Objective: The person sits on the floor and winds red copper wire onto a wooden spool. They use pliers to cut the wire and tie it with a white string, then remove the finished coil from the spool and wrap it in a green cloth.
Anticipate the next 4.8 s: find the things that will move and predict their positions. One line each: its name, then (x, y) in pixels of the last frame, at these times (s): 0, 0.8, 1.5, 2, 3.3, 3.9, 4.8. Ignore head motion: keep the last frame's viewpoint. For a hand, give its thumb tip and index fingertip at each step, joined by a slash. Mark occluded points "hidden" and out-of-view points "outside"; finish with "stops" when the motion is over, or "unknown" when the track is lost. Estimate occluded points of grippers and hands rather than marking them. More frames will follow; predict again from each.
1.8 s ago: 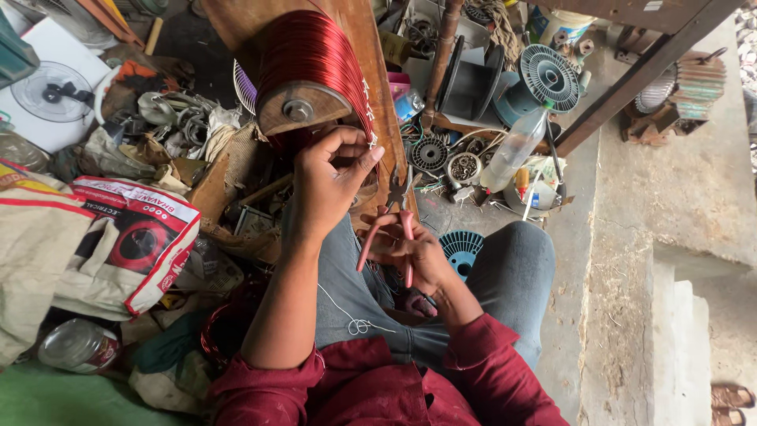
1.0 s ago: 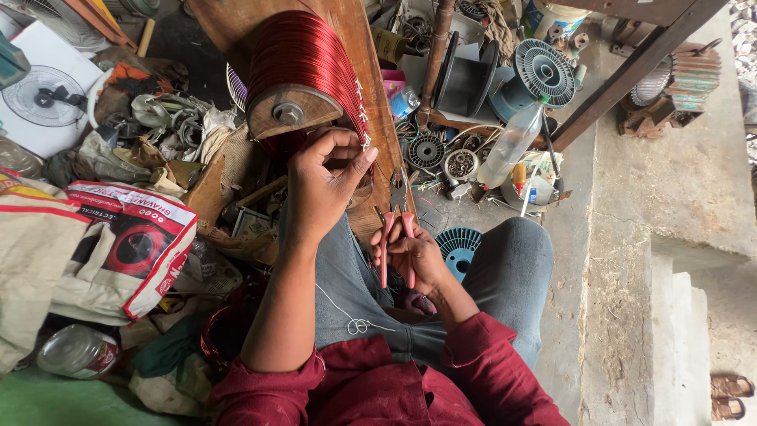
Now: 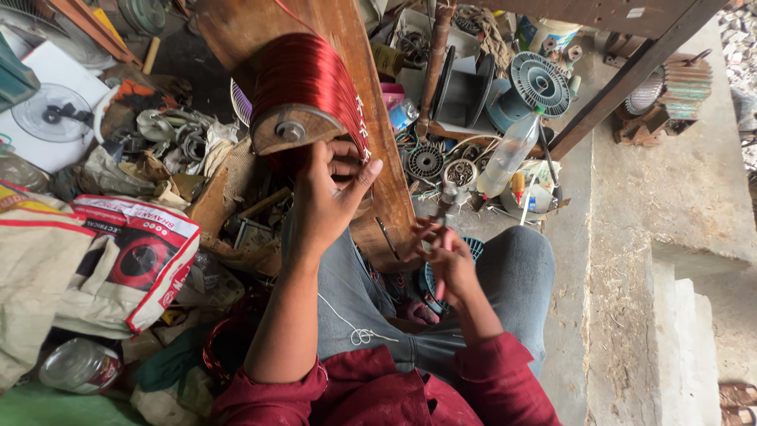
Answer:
red copper wire coil: (305, 78) (327, 95) (278, 163) (329, 140) (337, 105) (334, 102) (338, 153)
wooden winding spool frame: (326, 106) (348, 105) (358, 153) (405, 144) (400, 106) (378, 116) (397, 136)
metal socket wrench: hidden hidden hidden hidden (462, 127) (422, 38) (467, 14)
left hand: (379, 162)/(353, 150) (383, 210)/(360, 162) (324, 216)/(331, 183) (356, 182)/(353, 164) (362, 107)/(314, 31) (362, 94)/(328, 32) (368, 100)/(332, 74)
right hand: (432, 256)/(424, 228) (503, 343)/(500, 334) (491, 338)/(486, 338) (570, 185)/(570, 186) (461, 162)/(454, 153) (398, 76)/(391, 48) (431, 31)/(435, 18)

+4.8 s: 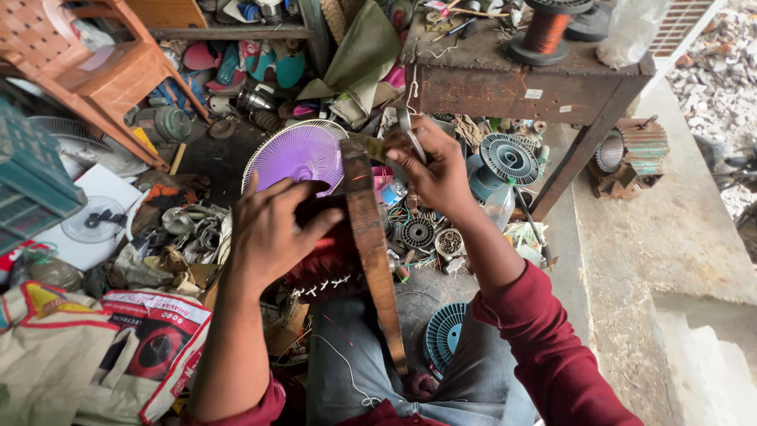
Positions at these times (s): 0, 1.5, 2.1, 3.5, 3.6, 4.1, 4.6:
red copper wire coil: (322, 254) (273, 259) stops
wooden winding spool frame: (369, 237) (375, 251) (366, 247) (344, 248) (341, 248) (342, 252) (345, 255)
metal socket wrench: (414, 142) (404, 244) (393, 242) (376, 235) (373, 232) (376, 229) (381, 230)
left hand: (341, 215)/(314, 193) (327, 191)/(318, 164) (322, 200)/(313, 185) (349, 184)/(345, 189) (343, 184)/(340, 189) (347, 188)/(343, 193) (354, 199)/(345, 199)
right hand: (388, 155)/(390, 146) (414, 276)/(404, 228) (399, 256)/(396, 226) (387, 251)/(384, 225) (384, 252)/(381, 228) (389, 246)/(386, 238) (389, 237)/(387, 230)

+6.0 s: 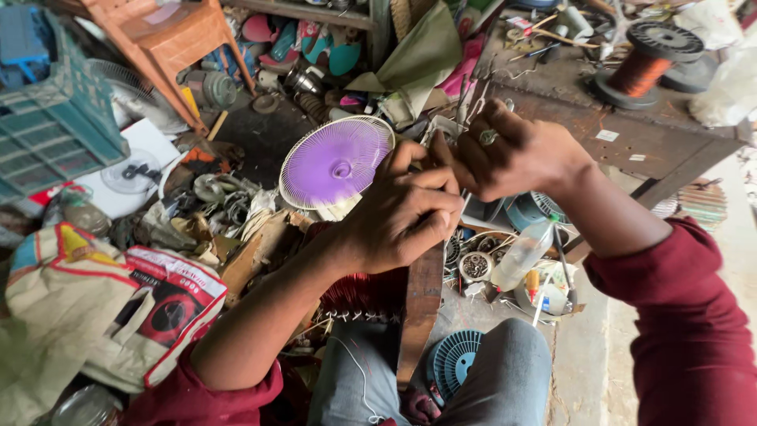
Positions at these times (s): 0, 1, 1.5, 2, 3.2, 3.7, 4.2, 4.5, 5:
red copper wire coil: (364, 292) (369, 281) (381, 269) (418, 276) (478, 300) (433, 298) (439, 289) stops
wooden winding spool frame: (420, 278) (438, 288) (437, 254) (461, 275) (471, 301) (444, 314) stops
metal socket wrench: (466, 189) (460, 272) hidden hidden (561, 280) (570, 367) hidden hidden hidden
left hand: (449, 223)/(442, 226) (463, 176)/(431, 190) (418, 183)/(444, 161) (468, 190)/(460, 182) (476, 201)/(452, 203) (386, 230)/(387, 217) (370, 386)/(382, 284) (391, 374)/(389, 270) (369, 336)/(397, 265)
right hand: (470, 142)/(449, 127) (448, 283)/(443, 270) (445, 265)/(453, 261) (460, 241)/(461, 221) (533, 275)/(521, 278) (554, 358)/(540, 366) outside (564, 378)/(549, 366) (509, 388)/(485, 287)

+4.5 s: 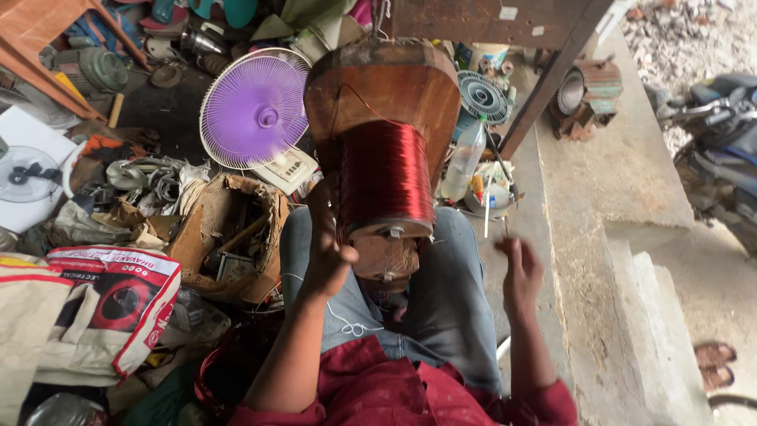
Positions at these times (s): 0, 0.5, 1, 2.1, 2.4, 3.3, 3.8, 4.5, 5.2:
red copper wire coil: (386, 178) (385, 176) (394, 180) (402, 241) (420, 297) (458, 319) (476, 330) (460, 336) (465, 340)
left hand: (353, 253)/(333, 176) (327, 232)/(341, 173) (362, 237)/(350, 171) (375, 245)/(362, 241) (394, 302)/(385, 293) (460, 312)/(449, 302) (480, 342)/(472, 282) (481, 302)/(485, 268) (458, 342)/(495, 307)
right hand: (512, 240)/(500, 238) (458, 228)/(425, 166) (402, 248)/(434, 159) (424, 244)/(438, 219) (446, 289)/(459, 274) (476, 289)/(499, 245) (499, 283)/(506, 265) (487, 298)/(484, 280) (487, 305)/(481, 282)

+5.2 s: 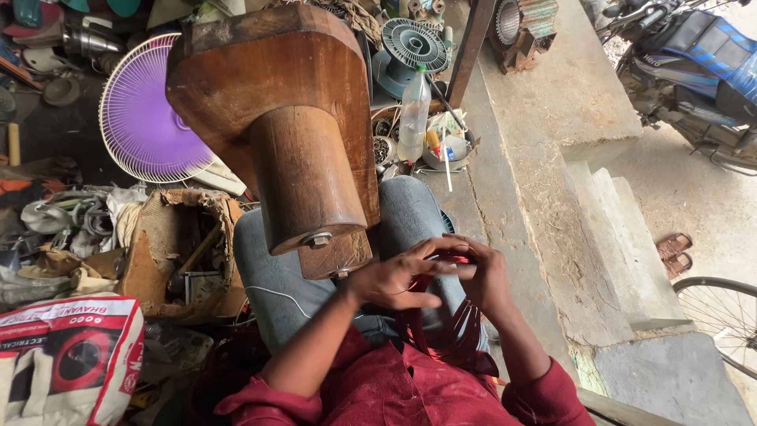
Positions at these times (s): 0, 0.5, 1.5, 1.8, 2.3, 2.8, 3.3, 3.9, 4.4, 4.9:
left hand: (437, 308)/(465, 266) (447, 288)/(444, 263) (443, 289)/(425, 273) (441, 284)/(415, 231) (429, 291)/(440, 255) (425, 297)/(441, 267) (435, 292)/(444, 266) (434, 294)/(438, 276) (429, 298)/(430, 289) (429, 288)/(423, 233)
right hand: (461, 260)/(451, 239) (457, 253)/(445, 225) (445, 264)/(432, 237) (450, 267)/(437, 241) (439, 266)/(434, 247) (445, 280)/(431, 249) (458, 275)/(432, 252) (436, 277)/(430, 240) (426, 293)/(422, 247) (430, 279)/(450, 244)

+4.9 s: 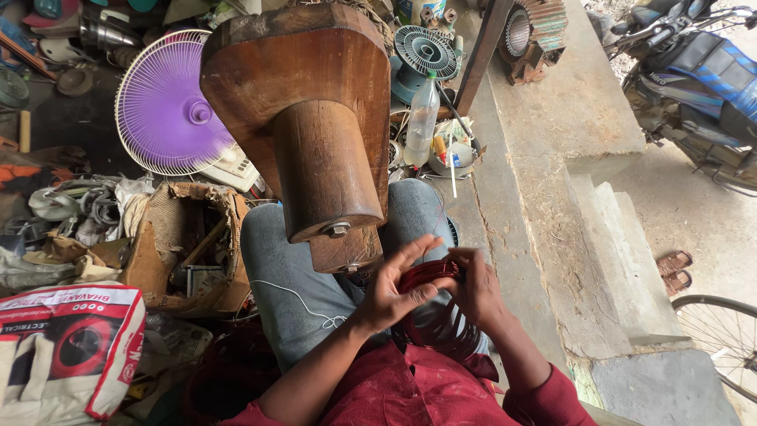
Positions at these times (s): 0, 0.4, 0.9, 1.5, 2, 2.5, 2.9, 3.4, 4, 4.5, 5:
left hand: (433, 290)/(429, 236) (426, 279)/(431, 238) (417, 259)/(436, 238) (419, 273)/(418, 239) (443, 273)/(432, 217) (429, 236)/(417, 216) (427, 242)/(420, 215) (419, 237)/(432, 246) (425, 227)/(434, 232) (419, 254)/(428, 247) (429, 285)/(419, 276)
right hand: (433, 282)/(454, 248) (436, 278)/(435, 259) (435, 275)/(428, 255) (435, 279)/(426, 252) (439, 271)/(440, 247) (433, 273)/(436, 247) (430, 265)/(432, 248) (430, 271)/(432, 252) (434, 270)/(435, 252) (431, 268)/(430, 252) (437, 263)/(432, 240)

